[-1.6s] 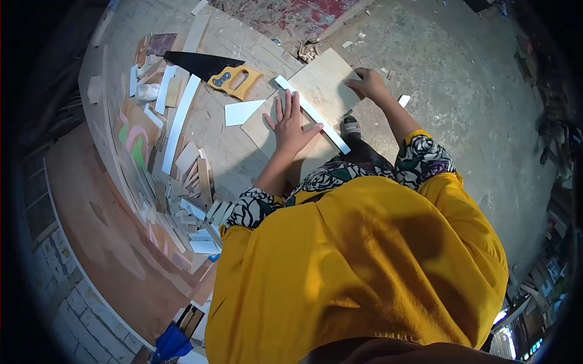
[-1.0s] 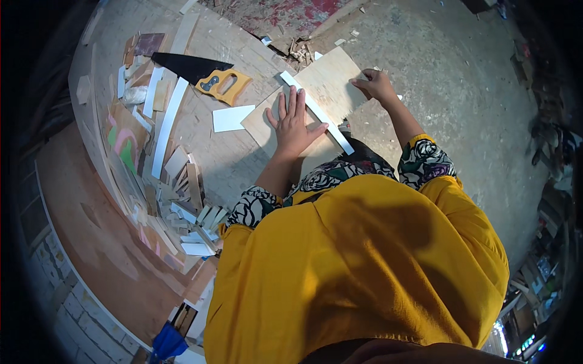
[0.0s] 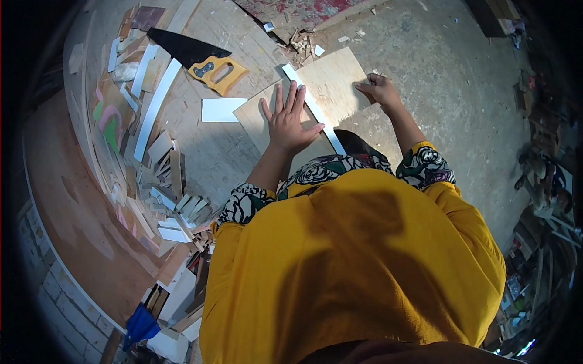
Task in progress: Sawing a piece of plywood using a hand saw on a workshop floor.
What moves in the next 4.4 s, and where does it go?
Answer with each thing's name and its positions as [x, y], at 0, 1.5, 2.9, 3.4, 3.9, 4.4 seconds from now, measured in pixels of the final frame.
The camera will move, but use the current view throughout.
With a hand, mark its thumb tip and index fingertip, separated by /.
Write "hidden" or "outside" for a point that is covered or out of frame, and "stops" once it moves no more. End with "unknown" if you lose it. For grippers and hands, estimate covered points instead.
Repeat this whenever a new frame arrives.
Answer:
hand saw with yellow handle: [199, 57] [199, 57] [197, 50] [343, 71] [327, 88] [307, 58]
light plywood board: [306, 102] hidden [325, 76] [309, 98] stops
right hand: [355, 85]/[359, 86] [334, 140]/[334, 128] [232, 79]/[218, 69] [380, 118]/[382, 110] [368, 115]/[368, 127] [329, 78]/[333, 86]

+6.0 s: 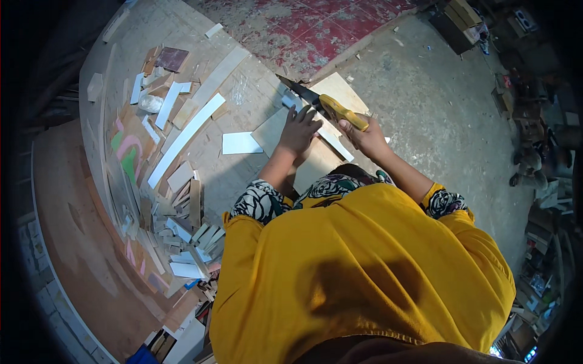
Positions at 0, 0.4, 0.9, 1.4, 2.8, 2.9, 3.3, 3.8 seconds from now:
hand saw with yellow handle: [322, 103] [324, 104] [320, 102] [320, 101] [309, 91] [315, 94] [299, 84] [303, 88]
light plywood board: [312, 126] [312, 126] [310, 129] [312, 127] [302, 113] stops
narrow white wooden strip: [319, 128] [214, 121] stops
left hand: [315, 137]/[318, 123] [269, 125]/[259, 109] [306, 131]/[293, 111] [307, 131]/[291, 110] [303, 115]/[287, 95] stops
right hand: [337, 122]/[342, 129] [338, 123]/[344, 130] [336, 124]/[344, 128] [334, 124]/[340, 127] [325, 115]/[333, 117] [333, 117]/[338, 120] [311, 96]/[320, 100] [312, 108]/[319, 110]

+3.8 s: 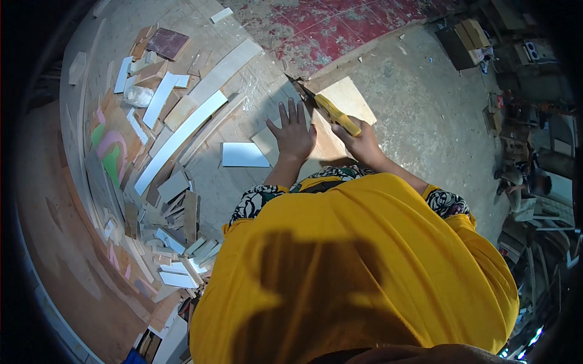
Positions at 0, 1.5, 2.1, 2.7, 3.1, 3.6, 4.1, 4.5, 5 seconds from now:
hand saw with yellow handle: [322, 104] [339, 115] [334, 112] [347, 142] [348, 122] [323, 98] [328, 105] [326, 104] [334, 131]
right hand: [331, 129]/[335, 129] [360, 137]/[364, 140] [352, 129]/[357, 135] [360, 174]/[364, 174] [373, 153]/[376, 141] [332, 111]/[330, 94] [342, 129]/[339, 113] [340, 125]/[339, 109] [345, 166]/[348, 149]

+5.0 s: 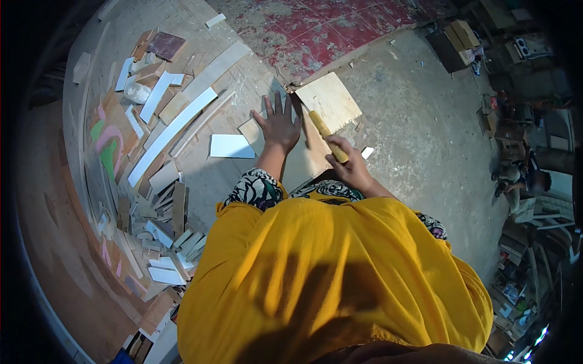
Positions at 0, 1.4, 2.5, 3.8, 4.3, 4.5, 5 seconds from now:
hand saw with yellow handle: [316, 122] [323, 116] [314, 102] [311, 110] [306, 99] [296, 82] [332, 117]
right hand: [328, 157]/[330, 139] [339, 142]/[338, 125] [334, 122]/[330, 107] [325, 149]/[325, 127] [312, 99]/[314, 88] [306, 93]/[306, 81] [357, 140]/[358, 128]

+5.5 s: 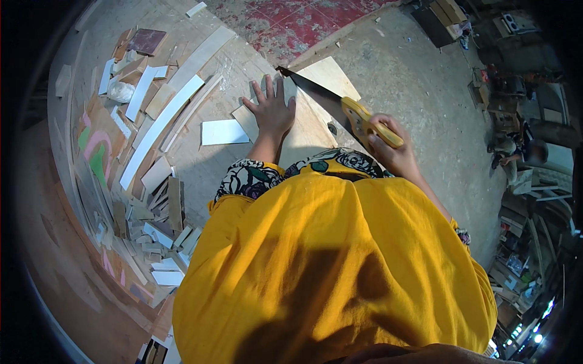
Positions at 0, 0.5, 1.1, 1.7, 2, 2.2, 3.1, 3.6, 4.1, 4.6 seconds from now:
hand saw with yellow handle: [343, 109] [326, 92] [315, 84] [324, 99] [317, 89] [311, 86] [313, 94] [307, 83] [323, 69] [356, 104]
right hand: [369, 137]/[370, 124] [340, 98]/[338, 87] [328, 98]/[328, 90] [342, 124]/[341, 112] [333, 109]/[332, 100] [322, 97]/[320, 87] [323, 113]/[324, 104] [300, 74]/[302, 69] [347, 80]/[346, 71] [393, 139]/[393, 127]

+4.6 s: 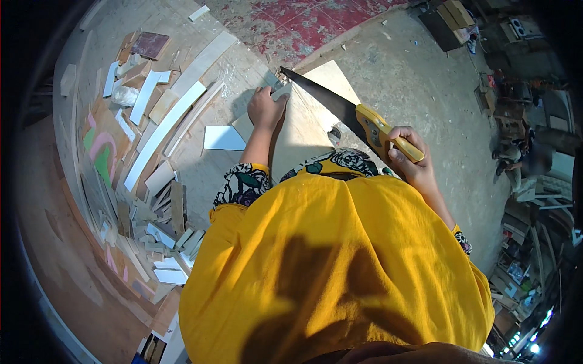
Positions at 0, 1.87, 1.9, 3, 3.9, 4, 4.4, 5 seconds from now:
hand saw with yellow handle: [353, 116] [336, 105] [335, 104] [313, 95] [311, 94] [312, 97] [316, 106] [317, 100]
left hand: [285, 97]/[273, 92] [286, 95]/[268, 82] [285, 96]/[266, 80] [308, 123]/[291, 98] [309, 125]/[293, 99] [309, 125]/[293, 99] [308, 124]/[293, 99] [314, 129]/[300, 103]
right hand: [389, 152]/[390, 139] [357, 129]/[355, 117] [356, 129]/[354, 117] [323, 108]/[320, 98] [317, 105]/[316, 97] [321, 112]/[320, 103] [327, 130]/[328, 119] [323, 112]/[323, 103]

